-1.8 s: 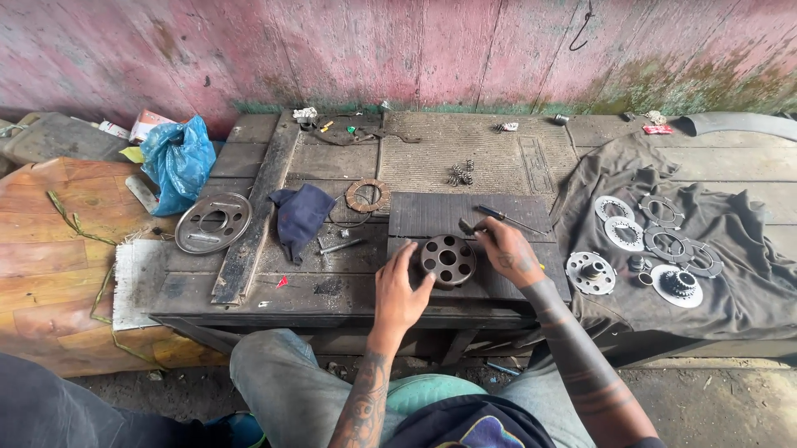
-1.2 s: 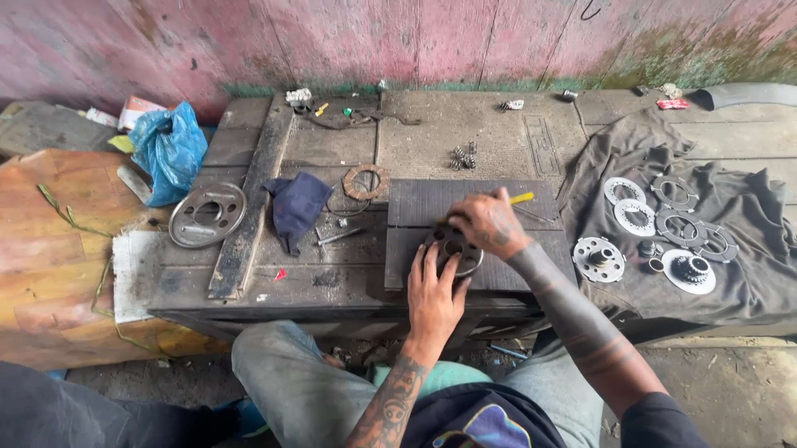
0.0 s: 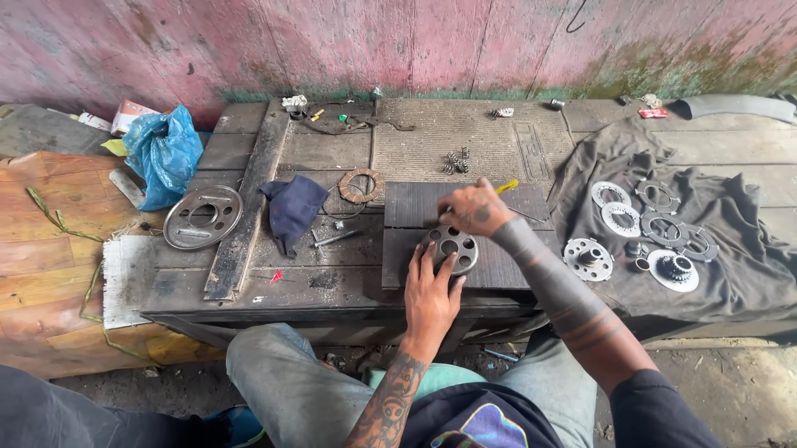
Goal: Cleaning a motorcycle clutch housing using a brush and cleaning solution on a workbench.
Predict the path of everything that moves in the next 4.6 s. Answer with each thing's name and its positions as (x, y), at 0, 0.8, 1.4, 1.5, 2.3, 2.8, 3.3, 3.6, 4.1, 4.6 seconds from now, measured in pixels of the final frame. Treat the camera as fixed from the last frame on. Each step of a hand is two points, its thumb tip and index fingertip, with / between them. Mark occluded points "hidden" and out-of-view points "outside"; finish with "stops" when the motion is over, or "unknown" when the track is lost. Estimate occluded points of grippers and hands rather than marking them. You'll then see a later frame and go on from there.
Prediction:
yellow-handled wire brush: (478, 202) (487, 218) (491, 233) (482, 236) (530, 260) (526, 251) (495, 238) (496, 231) (479, 221) (477, 212)
left hand: (462, 278)/(455, 258) (463, 278)/(456, 256) (463, 281)/(454, 259) (462, 280)/(449, 258) (461, 283)/(423, 229) (461, 283)/(424, 232) (459, 281)/(425, 235) stops
right hand: (436, 227)/(436, 221) (458, 232)/(456, 228) (459, 245)/(458, 239) (453, 244)/(452, 238) (490, 267)/(487, 262) (493, 258)/(490, 253) (465, 243)/(465, 238) (465, 233)/(466, 229) (454, 225)/(452, 218) (445, 224)/(443, 218)

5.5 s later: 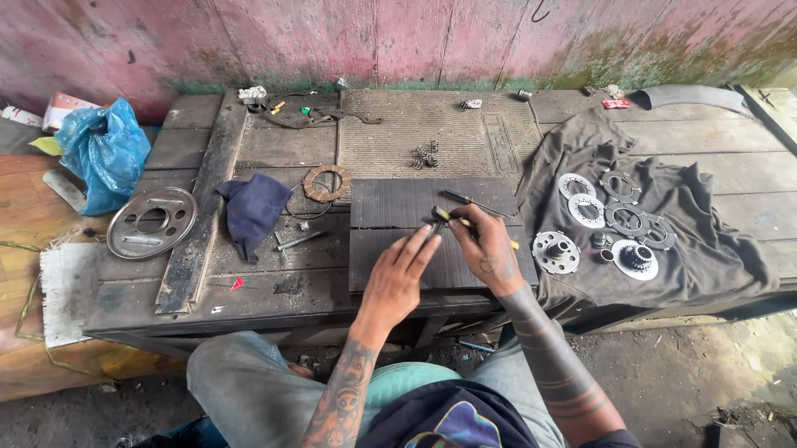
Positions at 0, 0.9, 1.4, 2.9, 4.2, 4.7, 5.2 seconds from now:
round metal clutch housing with holes: (430, 233) (433, 256) stops
yellow-handled wire brush: (473, 229) (496, 245) (488, 255) (488, 256) (627, 407) (648, 431) (535, 266)
left hand: (412, 271)/(438, 236) (426, 278)/(437, 256) (425, 279)/(440, 263) (420, 282)/(434, 268) stops
right hand: (452, 223)/(450, 219) (461, 244)/(463, 242) (475, 250)/(471, 252) (477, 252)/(472, 258) (640, 406)/(603, 383) outside/(641, 420) (578, 251)/(559, 245)

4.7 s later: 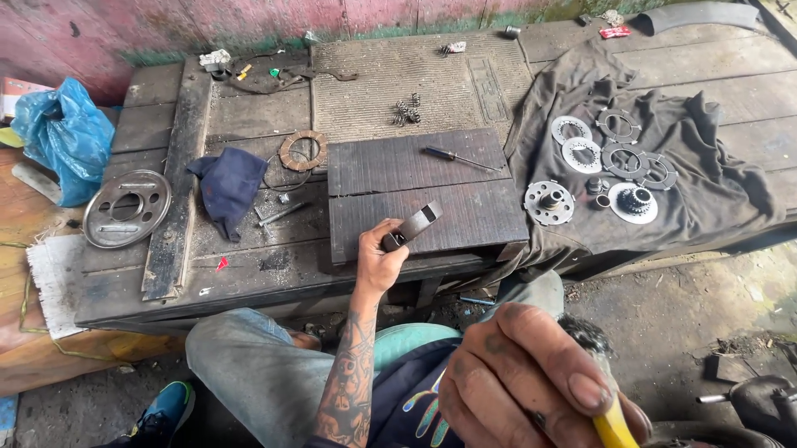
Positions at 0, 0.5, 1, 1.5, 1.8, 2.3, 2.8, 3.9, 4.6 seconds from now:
yellow-handled wire brush: (606, 411) (512, 223) (477, 221) (466, 226) (465, 223) (477, 236) (479, 238) (468, 236) (466, 234)
left hand: (403, 249)/(415, 236) (402, 247)/(414, 235) (403, 247)/(413, 236) (400, 244)/(409, 232) (413, 252)/(417, 224) (430, 241)/(422, 236) (427, 239)/(421, 240) (417, 250)/(406, 258) (415, 253)/(405, 253)
right hand: (649, 428)/(598, 401) (558, 204)/(536, 199) (453, 216)/(448, 207) (449, 210)/(440, 207) (451, 203)/(441, 202) (446, 226)/(441, 220) (450, 226)/(444, 226) (445, 232)/(440, 232) (447, 233)/(440, 226)

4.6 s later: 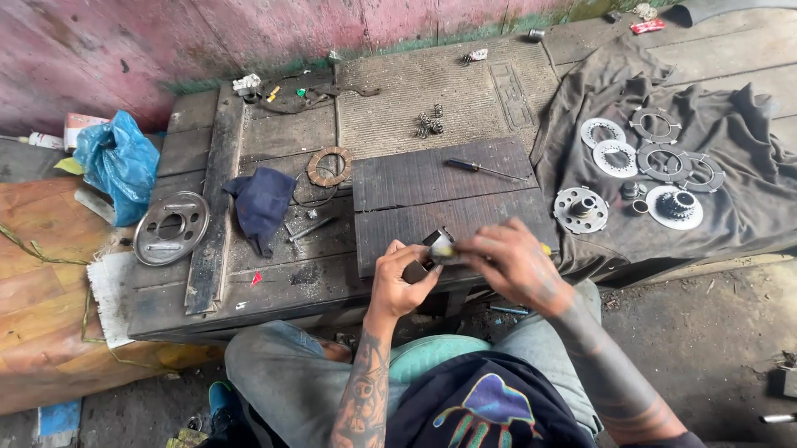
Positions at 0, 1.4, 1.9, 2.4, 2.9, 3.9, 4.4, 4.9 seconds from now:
round metal clutch housing with holes: (427, 255) (437, 240) (431, 251) (431, 254) (420, 262) (418, 252) (406, 247) (398, 253)
yellow-handled wire brush: (492, 250) (487, 230) (492, 240) (491, 249) (493, 244) (469, 238) (476, 247) (464, 257)
left hand: (441, 271)/(430, 271) (455, 256)/(443, 230) (444, 260)/(437, 251) (440, 269)/(431, 263) (432, 276)/(423, 271) (429, 267)/(416, 226) (418, 263)/(409, 263) (414, 257)/(404, 262)
right hand: (473, 250)/(465, 243) (456, 238)/(457, 211) (476, 226)/(473, 221) (472, 237)/(477, 239) (470, 233)/(474, 240) (454, 224)/(444, 232) (444, 244)/(443, 244) (438, 249)/(438, 243)

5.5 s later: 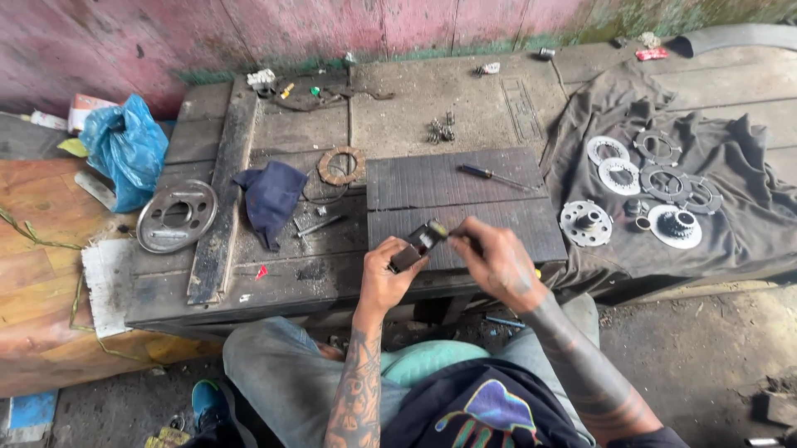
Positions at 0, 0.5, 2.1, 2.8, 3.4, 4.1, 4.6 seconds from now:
round metal clutch housing with holes: (413, 248) (416, 239) (439, 227) (425, 231) (423, 234) (439, 230) (437, 229)
yellow-handled wire brush: (484, 251) (488, 239) hidden (490, 231) (490, 238) (499, 248) (503, 232)
left hand: (429, 256)/(417, 259) (429, 249)/(418, 254) (447, 241)/(438, 207) (428, 240)/(430, 218) (417, 247)/(414, 234) (433, 240)/(429, 240) (436, 238)/(432, 239)

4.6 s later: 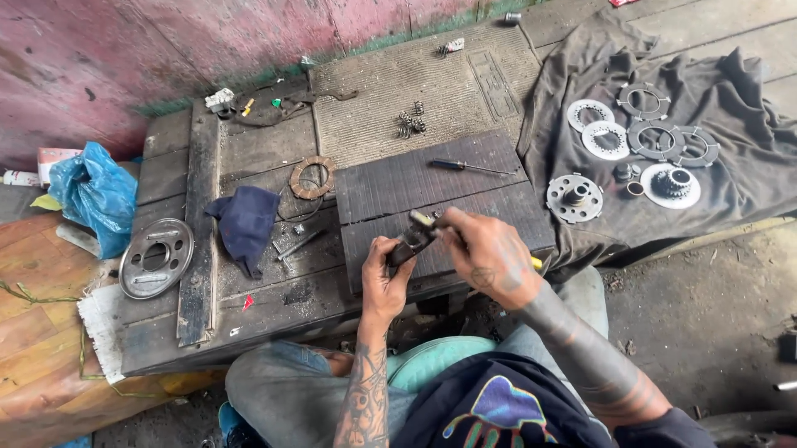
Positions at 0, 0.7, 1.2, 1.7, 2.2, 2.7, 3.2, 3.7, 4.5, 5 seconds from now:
round metal clutch housing with holes: (410, 244) (404, 248) (405, 260) (385, 247) (382, 254) (386, 239) (400, 232) (404, 236) (412, 233) (411, 236)
yellow-handled wire brush: (476, 241) (512, 206) (464, 247) (470, 189) (435, 201) (488, 232) (478, 238) (462, 224) (488, 230) (483, 250)
left hand: (410, 253)/(406, 255) (401, 266)/(394, 251) (418, 274)/(412, 256) (384, 266)/(381, 263) (381, 272)/(379, 266) (369, 229)/(368, 216) (382, 216)/(377, 217) (411, 280)/(374, 212) (415, 273)/(392, 247) (415, 273)/(390, 251)
right hand: (444, 249)/(443, 245) (493, 209)/(487, 208) (443, 238)/(438, 238) (433, 218)/(433, 209) (410, 215)/(410, 208) (469, 234)/(461, 227) (455, 237)/(448, 231) (422, 240)/(424, 238) (450, 241)/(448, 239) (446, 254)/(447, 249)

